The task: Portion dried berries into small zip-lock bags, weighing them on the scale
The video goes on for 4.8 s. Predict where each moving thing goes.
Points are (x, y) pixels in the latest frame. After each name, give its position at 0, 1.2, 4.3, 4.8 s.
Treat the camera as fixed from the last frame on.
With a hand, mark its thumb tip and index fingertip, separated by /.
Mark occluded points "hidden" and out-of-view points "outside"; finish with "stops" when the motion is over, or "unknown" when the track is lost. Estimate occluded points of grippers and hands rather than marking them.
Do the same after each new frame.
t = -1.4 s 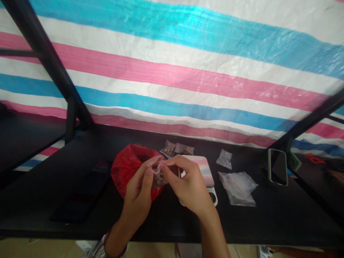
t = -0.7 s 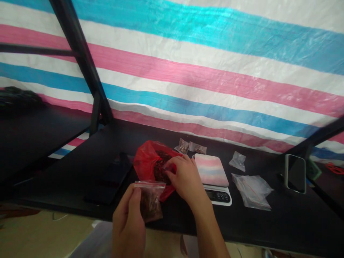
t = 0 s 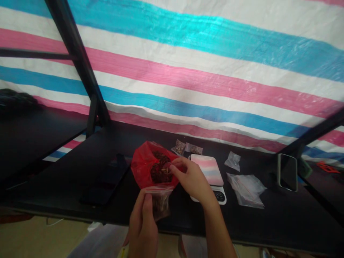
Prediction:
small clear zip-lock bag of dried berries: (160, 203) (159, 168) (206, 170) (205, 170)
left hand: (148, 190)/(155, 190) (166, 167)/(157, 154) unknown
right hand: (170, 166)/(169, 166) (169, 166)/(162, 160) (226, 157)/(221, 157) (219, 158)/(214, 160)

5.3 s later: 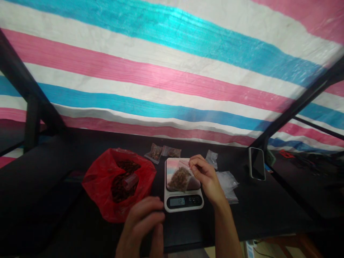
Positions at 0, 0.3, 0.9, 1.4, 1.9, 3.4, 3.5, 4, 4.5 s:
small clear zip-lock bag of dried berries: (180, 178) (156, 197) (133, 183) (137, 184) (145, 184) (185, 175) (185, 175) (168, 188) (158, 185)
left hand: (151, 211)/(153, 200) (143, 188)/(158, 193) (130, 178)/(140, 170) (133, 179)/(144, 169) (134, 182)/(149, 180) (148, 188)/(156, 184) (148, 188)/(156, 185) (161, 183)/(157, 176) (155, 173)/(155, 177)
right hand: (189, 166)/(190, 172) (156, 168)/(156, 178) (127, 168)/(124, 166) (129, 169)/(128, 166) (146, 165)/(150, 158) (194, 161)/(190, 159) (193, 160)/(190, 159) (177, 165)/(176, 170) (164, 171)/(164, 162)

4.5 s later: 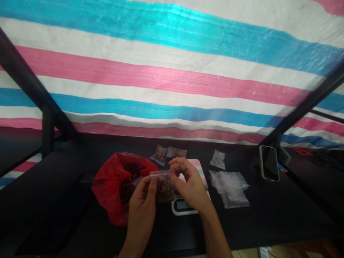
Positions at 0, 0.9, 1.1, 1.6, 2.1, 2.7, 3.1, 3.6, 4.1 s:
small clear zip-lock bag of dried berries: (164, 187) (161, 188) (159, 188) (156, 185) (157, 186) (158, 186) (159, 189) (162, 183) (158, 150)
left hand: (160, 176)/(161, 180) (159, 178)/(159, 178) (158, 178)/(157, 177) (153, 178)/(155, 176) (154, 178)/(155, 175) (155, 177)/(154, 174) (157, 180)/(157, 176) (161, 183)/(159, 181) (147, 182)/(147, 173)
right hand: (170, 174)/(169, 165) (162, 178)/(160, 163) (160, 178)/(161, 162) (157, 176)/(161, 158) (158, 178)/(162, 157) (156, 177)/(164, 155) (159, 178)/(163, 156) (158, 180)/(160, 160) (166, 153)/(165, 149)

